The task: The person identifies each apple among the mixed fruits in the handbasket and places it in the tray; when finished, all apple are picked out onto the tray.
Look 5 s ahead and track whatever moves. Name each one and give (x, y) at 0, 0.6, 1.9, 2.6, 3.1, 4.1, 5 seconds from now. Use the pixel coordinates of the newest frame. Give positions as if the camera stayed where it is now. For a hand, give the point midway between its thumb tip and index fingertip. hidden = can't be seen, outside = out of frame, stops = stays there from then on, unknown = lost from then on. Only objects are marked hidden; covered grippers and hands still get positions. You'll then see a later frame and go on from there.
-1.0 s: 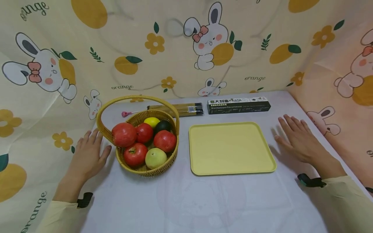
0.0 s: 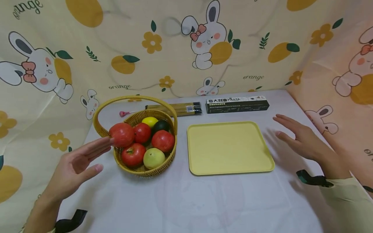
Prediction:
red apple: (163, 141) (163, 141) (163, 141) (163, 140) (160, 133) (218, 140) (245, 133)
left hand: (111, 150) (150, 138) (167, 136) (169, 135) (165, 130) (222, 137) (250, 130)
right hand: (277, 126) (264, 126) unknown

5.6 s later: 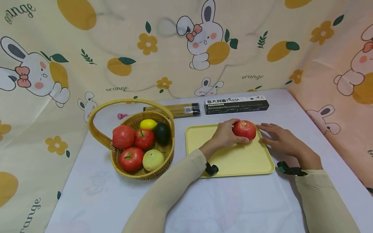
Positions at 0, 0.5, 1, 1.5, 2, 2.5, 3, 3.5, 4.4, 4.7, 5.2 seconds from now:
red apple: (124, 137) (124, 137) (124, 137) (124, 137) (124, 137) (125, 136) (127, 135) (129, 138) (189, 137) (205, 135) (217, 133)
left hand: (247, 130) (244, 129) (233, 147) (184, 154) (139, 142) (135, 138) (132, 135) (138, 138) (193, 136) (208, 133) (220, 130)

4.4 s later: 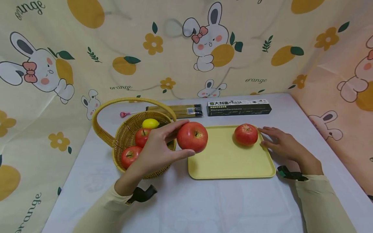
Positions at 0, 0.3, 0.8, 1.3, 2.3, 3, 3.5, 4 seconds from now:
red apple: (192, 137) (208, 136) (220, 135) (221, 135) (221, 139) (224, 136) stops
left hand: (196, 136) (211, 134) (223, 132) (225, 132) (224, 139) (226, 138) (192, 152) (134, 153)

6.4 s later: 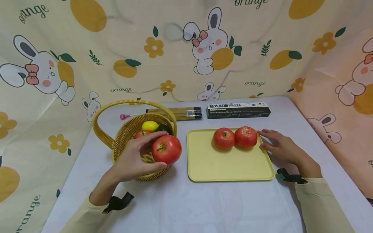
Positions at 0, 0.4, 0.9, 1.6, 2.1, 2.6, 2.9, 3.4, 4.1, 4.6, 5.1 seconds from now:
red apple: (167, 150) (196, 151) (224, 154) (243, 158) (247, 158) stops
left hand: (171, 149) (201, 150) (230, 152) (249, 156) (252, 156) (256, 158) (254, 158) (225, 157) (160, 147) (146, 134) (147, 134)

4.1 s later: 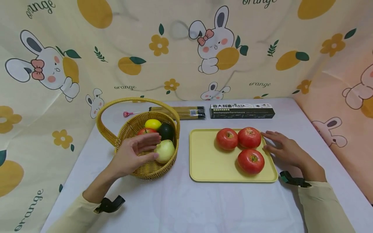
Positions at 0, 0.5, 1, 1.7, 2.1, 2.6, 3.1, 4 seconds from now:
red apple: (147, 133) (147, 133) (148, 138) (148, 138) (144, 137) (138, 142) (161, 155) (211, 161)
left hand: (163, 145) (149, 132) (149, 132) (152, 136) (148, 135) (143, 139) (166, 153) (214, 159)

